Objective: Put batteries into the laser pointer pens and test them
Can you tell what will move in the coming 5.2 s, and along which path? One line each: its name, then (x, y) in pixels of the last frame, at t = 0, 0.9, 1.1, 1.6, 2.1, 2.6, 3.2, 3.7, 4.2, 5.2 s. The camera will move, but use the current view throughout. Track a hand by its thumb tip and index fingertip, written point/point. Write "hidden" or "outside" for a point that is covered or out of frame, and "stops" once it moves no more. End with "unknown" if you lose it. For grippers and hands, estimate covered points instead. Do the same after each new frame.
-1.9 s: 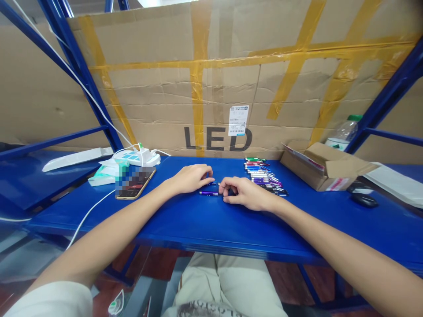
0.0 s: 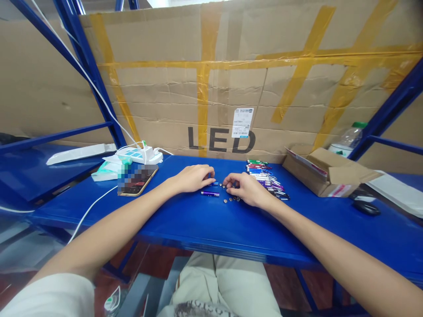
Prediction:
left hand: (215, 180)/(212, 179) (214, 179)/(212, 178) (214, 177)/(212, 177) (210, 175)/(208, 176) (211, 176)/(209, 177) (211, 175)/(208, 177) (213, 171)/(212, 174) (211, 174)/(207, 175) (213, 176)/(210, 177) (215, 171)/(213, 174)
right hand: (228, 189)/(224, 187) (226, 188)/(221, 186) (226, 189)/(222, 185) (224, 187)/(218, 183) (224, 187)/(218, 184) (223, 190)/(218, 186) (235, 179)/(231, 180) (236, 182)/(239, 186) (242, 188)/(243, 191) (240, 184)/(243, 189)

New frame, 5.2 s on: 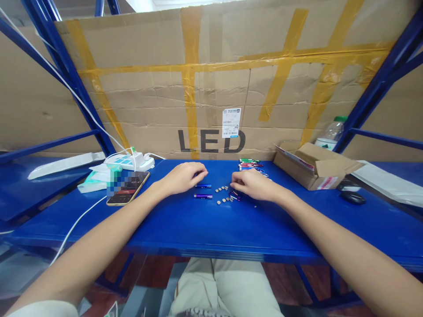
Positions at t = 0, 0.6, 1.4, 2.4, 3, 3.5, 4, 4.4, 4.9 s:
purple laser pen barrel: (203, 196) (203, 196) (204, 192) (208, 187) (214, 190) (217, 192) stops
silver button battery: (219, 203) (219, 203) (219, 203) hidden (223, 186) (220, 186) hidden hidden hidden
left hand: (207, 173)/(205, 177) (212, 192)/(206, 190) (209, 194)/(208, 192) (209, 185)/(207, 183) (216, 189)/(214, 186) (220, 192)/(220, 189) stops
right hand: (232, 184)/(236, 189) (229, 184)/(227, 185) (228, 185)/(226, 186) (222, 203)/(216, 197) (226, 186)/(223, 175) (223, 186)/(219, 174) stops

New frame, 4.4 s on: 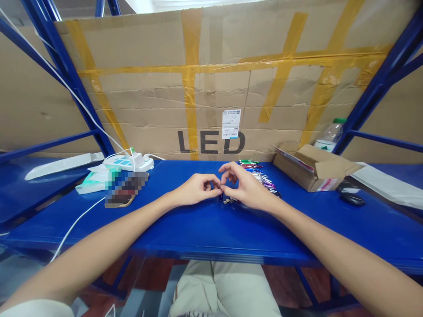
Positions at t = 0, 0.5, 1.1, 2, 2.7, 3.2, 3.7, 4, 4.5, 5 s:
purple laser pen barrel: (220, 195) (219, 194) (213, 179) (217, 192) (218, 196) (218, 198) (216, 184) (214, 179) (217, 184) (219, 191)
silver button battery: (225, 203) (225, 203) (225, 196) (224, 187) (221, 188) hidden hidden hidden hidden hidden
silver button battery: (228, 200) (228, 200) (228, 200) (228, 200) (228, 200) (228, 200) (228, 200) (227, 196) (226, 189) (225, 183)
left hand: (223, 192)/(220, 191) (222, 191)/(219, 189) (216, 181)/(216, 178) (219, 190)/(217, 187) (223, 194)/(221, 191) (223, 195)/(219, 192) (218, 185)/(218, 182) (216, 181)/(217, 177) (218, 182)/(217, 180) (222, 190)/(221, 187)
right hand: (224, 187)/(220, 174) (224, 187)/(220, 174) (227, 198)/(219, 187) (227, 189)/(221, 177) (223, 189)/(218, 174) (223, 189)/(218, 175) (230, 188)/(221, 179) (230, 198)/(223, 192) (233, 201)/(223, 196) (228, 184)/(222, 170)

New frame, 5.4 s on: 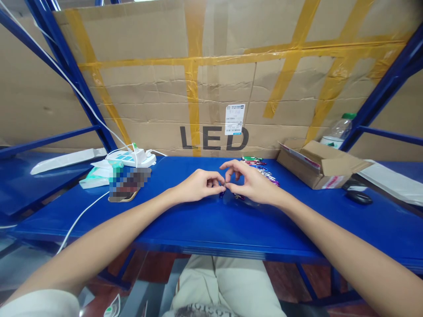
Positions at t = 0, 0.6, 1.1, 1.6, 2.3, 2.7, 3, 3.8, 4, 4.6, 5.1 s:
purple laser pen barrel: (222, 193) (218, 182) (214, 174) (215, 174) (216, 177) (215, 176) (213, 175) (214, 178) (215, 177) (218, 178) (218, 176)
small silver screw cap: (236, 197) (236, 197) hidden hidden (226, 174) stops
left hand: (227, 190)/(225, 188) (221, 181)/(221, 179) (217, 175)/(216, 173) (217, 175)/(217, 173) (222, 179)/(222, 178) (222, 178)/(222, 177) (222, 177)/(223, 176) (223, 179)/(222, 180) (224, 180)/(222, 180) (222, 182)/(220, 180) (218, 177)/(224, 177)
right hand: (227, 185)/(221, 172) (234, 176)/(226, 171) (237, 197)/(235, 197) (234, 201)/(231, 201) (227, 175)/(226, 175) (227, 175)/(226, 175) (229, 175)/(227, 175) (227, 177)/(226, 173) (225, 178)/(227, 171) (224, 181)/(231, 176) (225, 178)/(232, 175)

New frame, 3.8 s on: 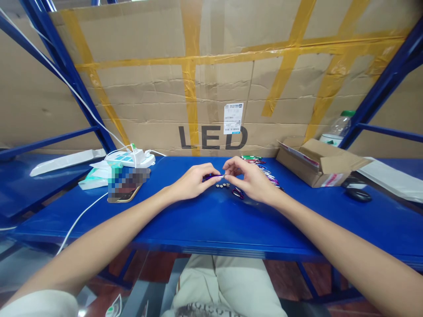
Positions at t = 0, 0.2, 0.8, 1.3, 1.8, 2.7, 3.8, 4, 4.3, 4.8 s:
right hand: (225, 176)/(225, 172) (224, 177)/(226, 171) (222, 180)/(229, 175) (224, 177)/(231, 174) (222, 175)/(226, 173) (221, 179)/(226, 177) (226, 175)/(226, 179) stops

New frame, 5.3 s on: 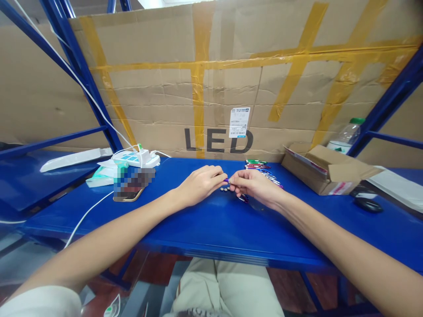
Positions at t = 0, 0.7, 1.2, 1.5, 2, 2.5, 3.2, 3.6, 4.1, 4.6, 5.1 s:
purple laser pen barrel: (223, 180) (223, 177) (220, 178) (221, 178) (223, 179) (221, 176) (220, 178) (213, 170) (214, 172) (214, 174) (215, 176)
small silver screw cap: (229, 180) (229, 178) (228, 178) (229, 178) (229, 179) (228, 176) (228, 179) (222, 169) (223, 171) (224, 173) (224, 175)
purple pen top with clip: (243, 198) (243, 198) (243, 198) (243, 198) (243, 198) (243, 198) (243, 198) (240, 197) (237, 187) (233, 175) (232, 175)
left hand: (227, 182)/(226, 181) (226, 181)/(227, 179) (226, 178)/(227, 178) (227, 180)/(228, 179) (226, 182)/(226, 180) (226, 179)/(228, 178) (228, 180)/(227, 181) (221, 171)/(221, 171) (222, 173)/(222, 173) (223, 174)/(222, 176) (223, 175)/(223, 176)
right hand: (225, 182)/(231, 185) (227, 178)/(232, 178) (229, 178)/(230, 182) (230, 179)/(231, 184) (227, 181)/(230, 185) (227, 176)/(230, 179) (228, 178)/(231, 181) (243, 198)/(242, 199) (237, 185)/(240, 189) (232, 175)/(232, 177) (230, 178)/(226, 181)

